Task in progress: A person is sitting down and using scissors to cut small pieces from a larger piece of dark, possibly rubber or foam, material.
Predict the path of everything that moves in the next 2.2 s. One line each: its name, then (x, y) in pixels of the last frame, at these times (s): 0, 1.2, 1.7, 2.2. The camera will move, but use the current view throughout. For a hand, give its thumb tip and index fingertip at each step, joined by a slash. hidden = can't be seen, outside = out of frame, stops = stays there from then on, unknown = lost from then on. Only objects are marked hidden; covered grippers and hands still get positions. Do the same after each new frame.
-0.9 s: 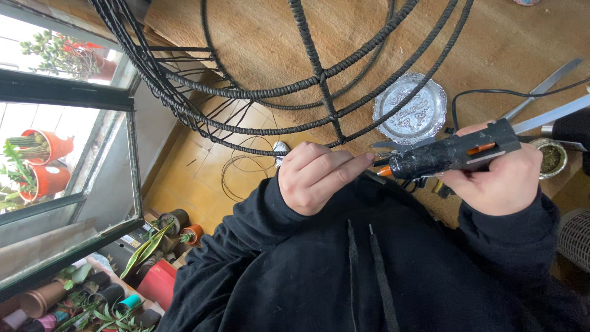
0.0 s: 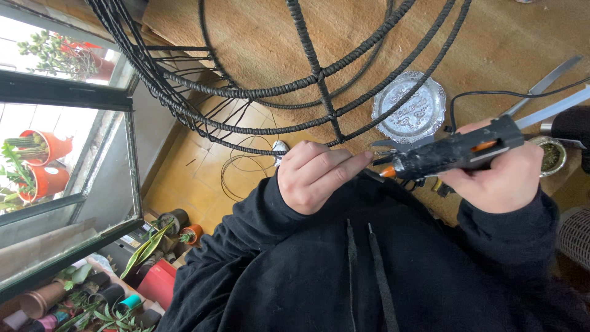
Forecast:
black hot glue gun with orange nozzle: (454, 151) (447, 148) (452, 150) (456, 117)
thin black cord: (372, 175) (372, 173) (371, 172) (364, 151)
left hand: (348, 171)/(368, 159) (348, 171)/(370, 159) (349, 166)/(367, 155) (347, 149)/(357, 139)
right hand: (441, 163)/(452, 149) (438, 165)/(450, 142) (443, 167)/(457, 143) (451, 146)/(479, 125)

